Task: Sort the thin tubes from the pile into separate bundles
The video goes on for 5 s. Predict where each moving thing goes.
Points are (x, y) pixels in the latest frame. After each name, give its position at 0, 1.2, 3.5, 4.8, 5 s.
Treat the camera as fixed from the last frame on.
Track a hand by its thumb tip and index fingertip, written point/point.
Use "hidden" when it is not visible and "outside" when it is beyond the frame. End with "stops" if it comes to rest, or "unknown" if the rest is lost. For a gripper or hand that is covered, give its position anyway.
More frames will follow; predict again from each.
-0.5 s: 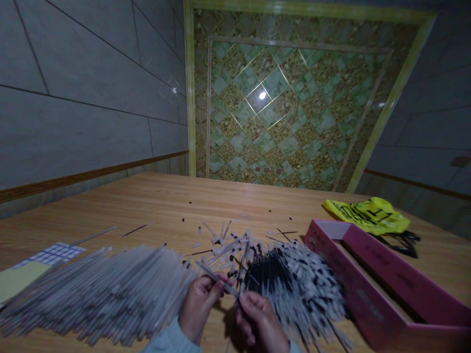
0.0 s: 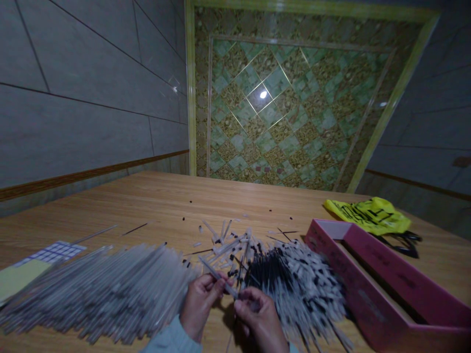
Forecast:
thin black rod: hidden hidden (235, 290) (245, 269) (247, 266)
left hand: (227, 278)/(227, 278) (226, 279)/(226, 279) (138, 257)/(136, 260) (263, 345)/(268, 350) (256, 344)/(258, 347)
right hand: (237, 297)/(237, 305) (239, 293)/(232, 315) (243, 301)/(241, 316) unknown

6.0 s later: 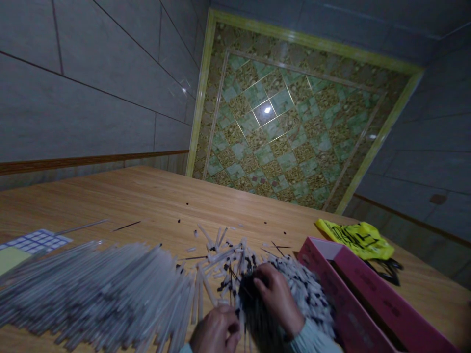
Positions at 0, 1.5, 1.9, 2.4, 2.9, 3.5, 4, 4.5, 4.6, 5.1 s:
small bunch of translucent tubes: (220, 258) (220, 258) (218, 260) (212, 263) (209, 263) (207, 312) (217, 346) (240, 323) stops
thin translucent tube: hidden hidden hidden hidden hidden hidden (215, 290) (232, 278) (235, 276) (221, 276)
left hand: (231, 338)/(240, 336) (213, 340)/(222, 335) (197, 326)/(205, 296) (161, 313)/(184, 288) unknown
right hand: (261, 280)/(256, 277) (199, 291)/(195, 293) (222, 265)/(219, 265) (213, 265)/(212, 257) (214, 268)/(210, 260) (209, 312)/(206, 300) (209, 335)/(202, 329) unknown

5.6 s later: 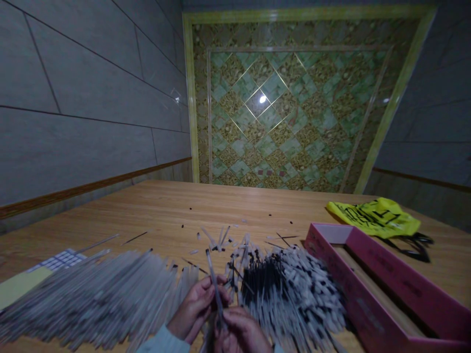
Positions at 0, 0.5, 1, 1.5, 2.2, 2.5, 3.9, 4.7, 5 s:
thin translucent tube: (215, 283) (218, 283) (211, 282) (208, 281) (219, 315) (214, 282) (206, 279) stops
left hand: (218, 286)/(223, 285) (220, 285)/(223, 285) (217, 285)/(219, 288) (214, 281)/(216, 287) (215, 311)/(224, 301) (216, 287)/(220, 280) (217, 284)/(220, 288) (217, 283)/(220, 292) (216, 281)/(218, 292)
right hand: (225, 310)/(222, 321) (225, 302)/(219, 322) (221, 308)/(216, 332) (220, 307)/(218, 322) (242, 281)/(238, 292) (239, 284)/(235, 298) (225, 301)/(225, 318) (222, 307)/(226, 312) (223, 302)/(222, 321)

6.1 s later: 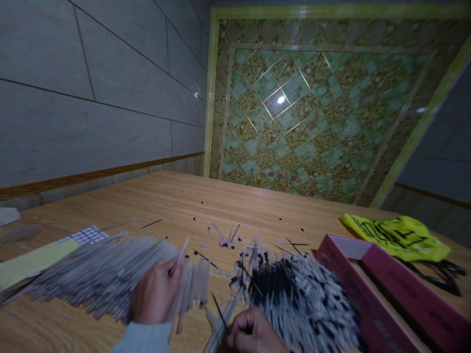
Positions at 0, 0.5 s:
right hand: (231, 338)/(233, 344) (288, 287)/(290, 302)

